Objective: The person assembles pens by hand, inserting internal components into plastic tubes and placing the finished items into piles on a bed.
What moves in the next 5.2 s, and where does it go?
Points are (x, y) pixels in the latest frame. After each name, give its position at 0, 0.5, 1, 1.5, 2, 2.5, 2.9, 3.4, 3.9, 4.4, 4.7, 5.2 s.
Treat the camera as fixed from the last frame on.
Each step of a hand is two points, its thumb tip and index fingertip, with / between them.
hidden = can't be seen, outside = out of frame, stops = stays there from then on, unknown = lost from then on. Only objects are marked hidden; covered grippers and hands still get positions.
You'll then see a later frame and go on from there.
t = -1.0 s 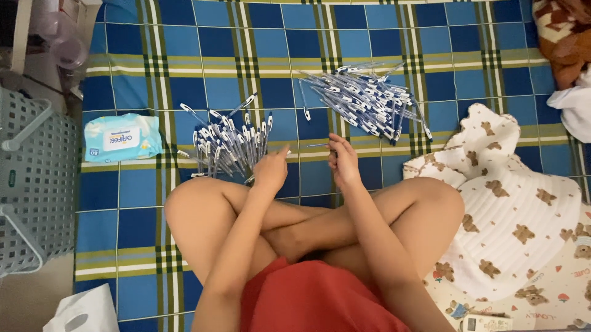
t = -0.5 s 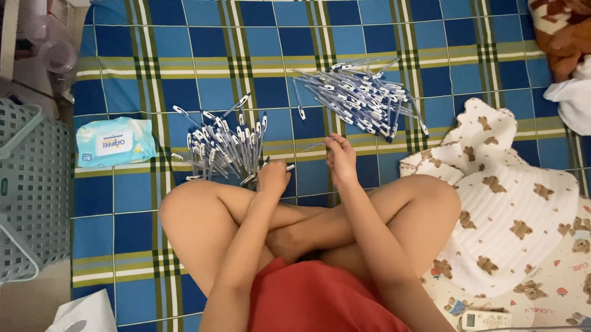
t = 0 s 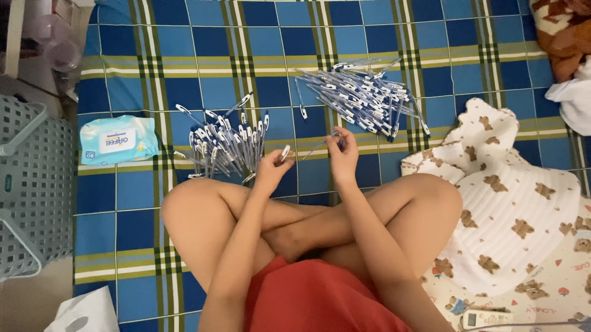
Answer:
clear pen with blue and white clip: (282, 158) (296, 166) (291, 159) (293, 161) (293, 161) (293, 160) (296, 161) (296, 159) (299, 158) (298, 158) (299, 158) (266, 152)
left hand: (293, 160)/(292, 152) (302, 167)/(303, 162) (305, 163)/(300, 158) (305, 164)/(302, 158) (307, 164)/(303, 159) (310, 163)/(304, 156) (303, 158)/(302, 154) (301, 158)/(303, 152) (303, 159)/(304, 154) (302, 159)/(304, 154) (302, 157)/(303, 153) (267, 155)/(267, 146)
right hand: (328, 135)/(333, 127) (339, 137)/(344, 129) (334, 136)/(339, 127) (336, 136)/(341, 127) (332, 137)/(335, 129) (320, 145)/(322, 139) (335, 134)/(340, 126) (313, 144)/(309, 138) (323, 137)/(313, 134) (321, 139)/(313, 135) (312, 146)/(304, 142) (295, 135)/(297, 128)

